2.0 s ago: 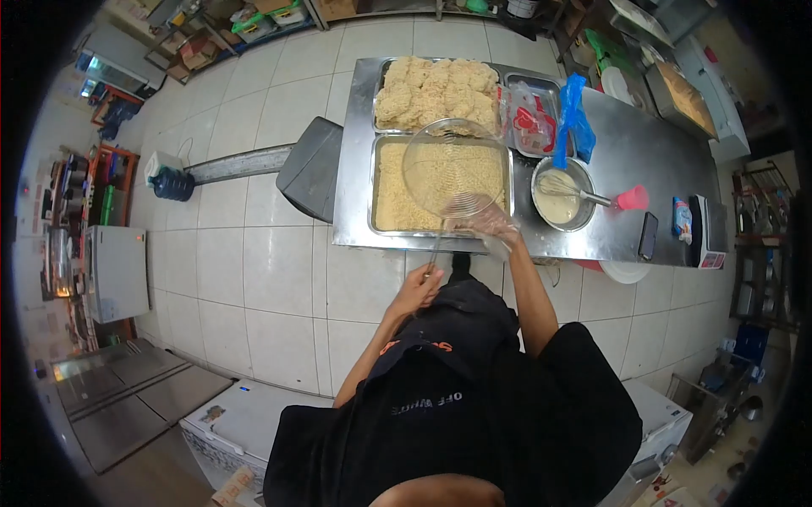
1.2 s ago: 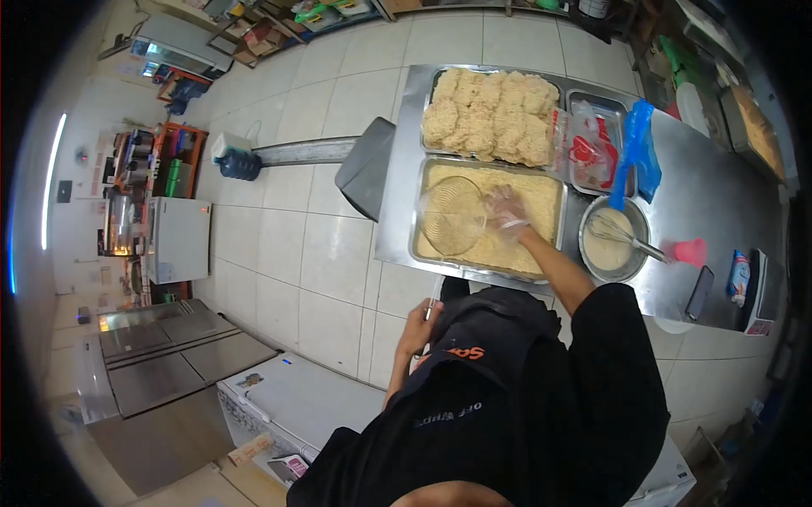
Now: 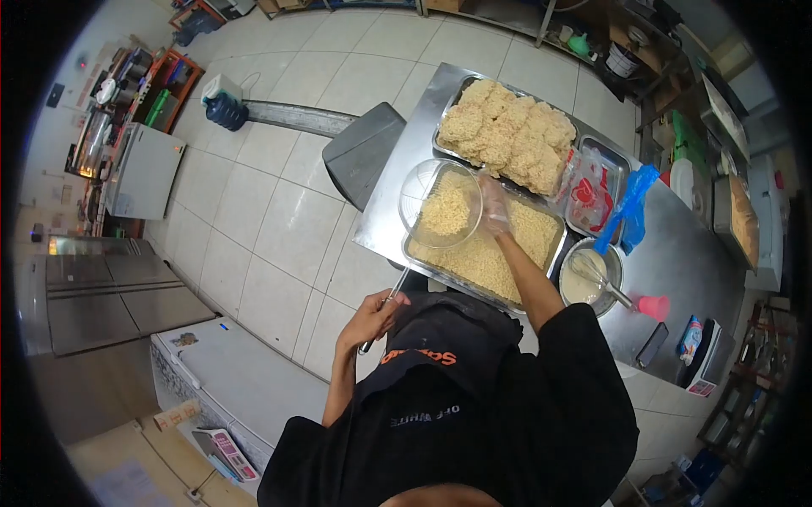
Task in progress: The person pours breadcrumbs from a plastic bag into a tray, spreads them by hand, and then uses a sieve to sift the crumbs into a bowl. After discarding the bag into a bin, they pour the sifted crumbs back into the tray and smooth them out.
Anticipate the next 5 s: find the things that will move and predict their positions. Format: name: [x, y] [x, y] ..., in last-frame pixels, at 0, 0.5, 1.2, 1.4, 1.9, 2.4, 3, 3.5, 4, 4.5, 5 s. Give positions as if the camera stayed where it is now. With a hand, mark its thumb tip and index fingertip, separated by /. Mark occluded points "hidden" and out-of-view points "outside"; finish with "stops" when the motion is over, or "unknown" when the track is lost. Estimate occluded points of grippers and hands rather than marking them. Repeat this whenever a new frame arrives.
round wire sieve with long handle: [440, 204] [417, 192] [465, 231] [475, 235] [471, 221] [481, 239] [471, 241] [468, 236] [484, 233] [475, 234] [467, 238]
left hand: [403, 295]/[408, 307] [382, 283]/[390, 294] [422, 301]/[426, 312] [436, 298]/[440, 311] [423, 293]/[429, 307] [434, 300]/[436, 314] [420, 308]/[421, 323] [421, 304]/[422, 319] [442, 296]/[443, 309] [427, 296]/[428, 311] [423, 302]/[425, 316]
right hand: [467, 202]/[477, 180] [436, 253]/[449, 218] [472, 229]/[483, 216] [486, 235]/[490, 218] [476, 256]/[487, 229] [497, 236]/[505, 221] [497, 255]/[501, 227] [494, 241]/[500, 223] [486, 239]/[492, 220] [492, 266]/[508, 235] [508, 228]/[516, 215]

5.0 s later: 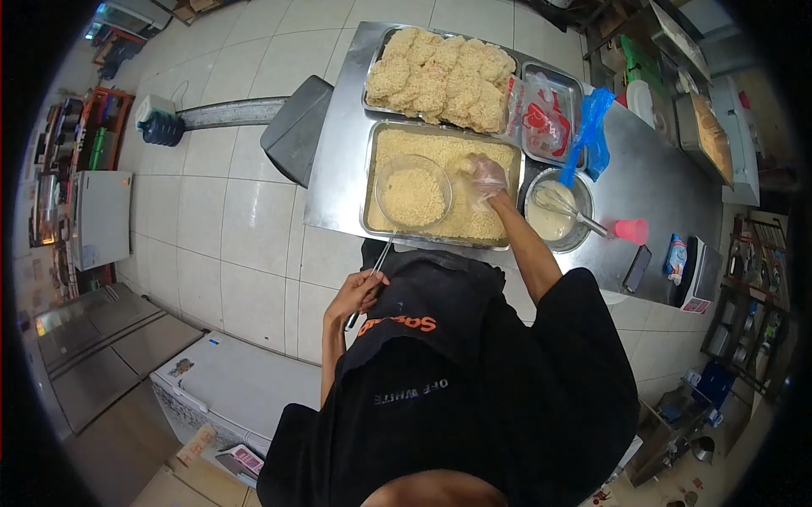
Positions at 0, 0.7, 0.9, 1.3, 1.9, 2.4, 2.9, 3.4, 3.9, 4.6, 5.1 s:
round wire sieve with long handle: [412, 194] [414, 185] [407, 178] [405, 174] [430, 192] [419, 180] [413, 193] [421, 192] [413, 190] [393, 178] [435, 191]
left hand: [381, 272]/[386, 285] [378, 267]/[387, 276] [372, 264]/[382, 272] [371, 265]/[381, 272] [395, 266]/[404, 278] [379, 265]/[391, 275] [381, 273]/[392, 282] [386, 269]/[394, 280] [375, 279]/[385, 288] [361, 270]/[373, 281] [397, 265]/[402, 276]
right hand: [458, 174]/[465, 159] [470, 211]/[477, 186] [445, 225]/[456, 185] [438, 198]/[436, 175] [433, 200]/[434, 170] [435, 203]/[445, 164] [462, 179]/[467, 165] [475, 182]/[488, 161] [427, 160]/[420, 145] [434, 194]/[432, 173] [440, 186]/[440, 171]

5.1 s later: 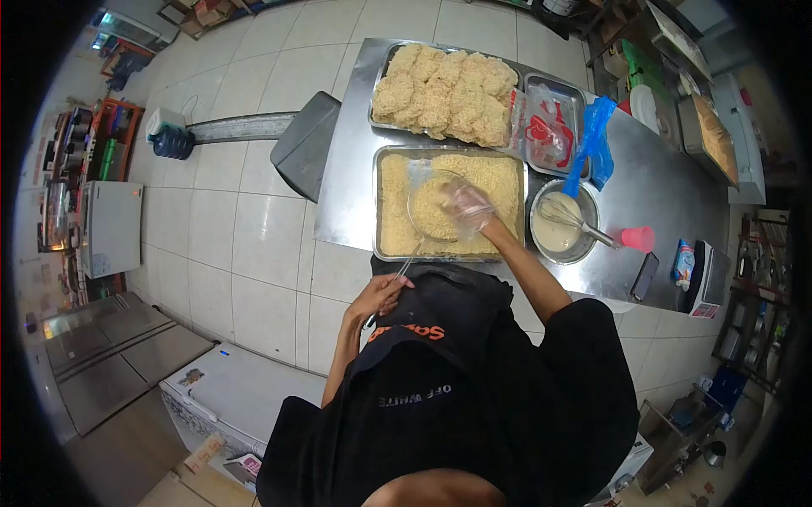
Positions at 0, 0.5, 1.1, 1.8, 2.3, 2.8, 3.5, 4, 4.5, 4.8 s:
round wire sieve with long handle: [440, 207] [419, 205] [413, 207] [471, 189] [462, 196] [480, 204] [477, 196] [467, 209] stops
left hand: [404, 279]/[410, 290] [382, 287]/[391, 298] [381, 291]/[390, 301] [460, 272]/[469, 273] [439, 297]/[446, 278] [311, 303]/[317, 295] [316, 355]/[320, 350] [296, 340]/[302, 337] [302, 349]/[309, 346] [302, 347]/[308, 344]
right hand: [446, 201]/[446, 186] [469, 196]/[470, 171] [478, 196]/[480, 179] [479, 206]/[494, 197] [453, 229]/[457, 232] [470, 246]/[474, 243] [476, 241]/[479, 237] [466, 252]/[469, 248] stops

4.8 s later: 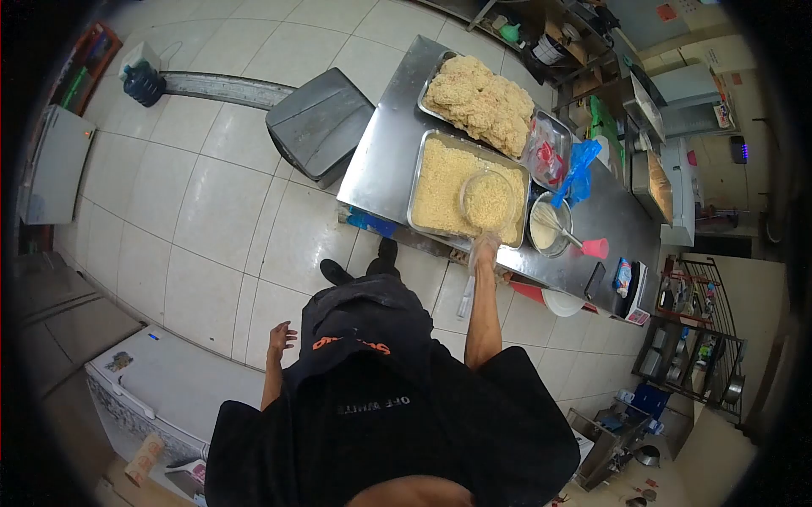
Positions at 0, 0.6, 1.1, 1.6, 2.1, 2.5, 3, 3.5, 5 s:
round wire sieve with long handle: [488, 202] [493, 203] [486, 201] [497, 203] [488, 202] [496, 205] [487, 198] [503, 189] [307, 114]
left hand: [287, 324]/[291, 321] [288, 326]/[292, 324] [287, 327]/[292, 324] [288, 326]/[292, 324] [288, 328]/[292, 325] [285, 329]/[290, 326] [270, 304]/[275, 299] [248, 238]/[254, 233] [300, 108]/[293, 98]
right hand: [480, 236]/[479, 237] [485, 238]/[483, 238] [488, 237]/[486, 239] [485, 237]/[485, 239] [492, 235]/[492, 241] [490, 239]/[487, 242] [491, 234]/[488, 234] [503, 223]/[500, 223] [297, 128]/[294, 132]

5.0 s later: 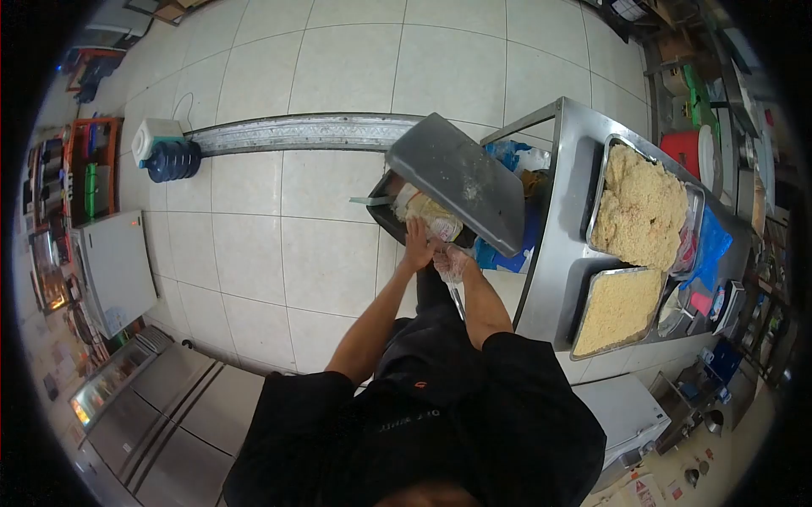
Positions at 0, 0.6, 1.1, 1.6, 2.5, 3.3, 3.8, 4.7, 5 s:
round wire sieve with long handle: [435, 226] [442, 248] [468, 341] [497, 368] [556, 356] [545, 373] [600, 360] [641, 354] [644, 357]
metal tray of breadcrumbs: [619, 311] [619, 311] [619, 311] [620, 316] [667, 394] stops
left hand: [429, 233]/[411, 214] [385, 262]/[380, 246] [467, 401]/[467, 407] [499, 407]/[494, 416] [546, 396]/[542, 405] [544, 417]/[542, 425] [566, 418]/[558, 428] [598, 404]/[587, 416] [598, 410]/[588, 422]
right hand: [430, 250]/[429, 259] [428, 268]/[427, 276] [523, 383]/[520, 372] [642, 332]/[644, 330] [629, 347]/[629, 344] [576, 328]/[577, 303] [616, 321]/[620, 308] [620, 348]/[632, 328] [587, 341]/[581, 322]

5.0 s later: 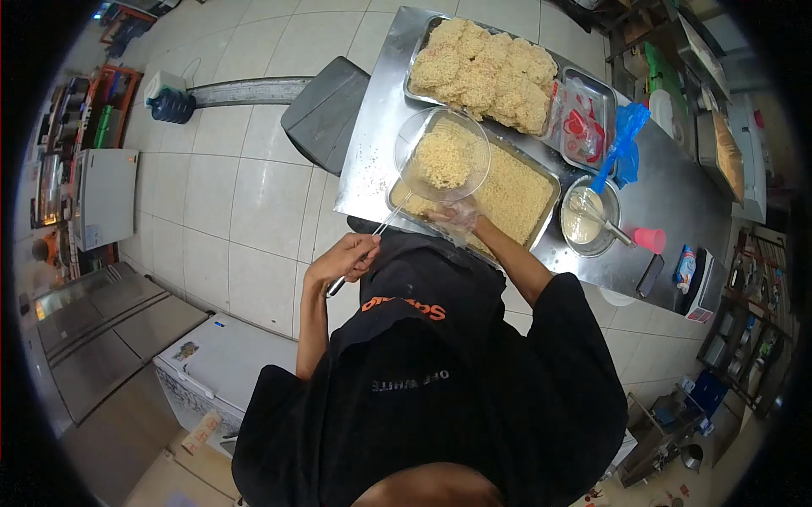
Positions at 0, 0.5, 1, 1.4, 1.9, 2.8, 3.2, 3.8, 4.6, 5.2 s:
round wire sieve with long handle: [441, 156] [426, 180] [468, 192] [460, 190] [443, 172] [470, 187] [468, 181] [466, 160] [448, 152] [427, 181]
left hand: [379, 237]/[366, 259] [371, 254]/[359, 273] [408, 247]/[392, 262] [387, 253]/[371, 272] [375, 249]/[361, 271] [412, 242]/[397, 257] [410, 238]/[394, 254] [394, 233]/[376, 255] [384, 231]/[370, 252] [373, 250]/[358, 268]
right hand: [432, 216]/[429, 198] [466, 186]/[468, 175] [459, 192]/[465, 174] [489, 162]/[482, 154] [439, 192]/[438, 182] [496, 179]/[504, 162] [502, 192]/[511, 170] [434, 218]/[431, 192] [432, 213]/[428, 197] [482, 187]/[484, 181]

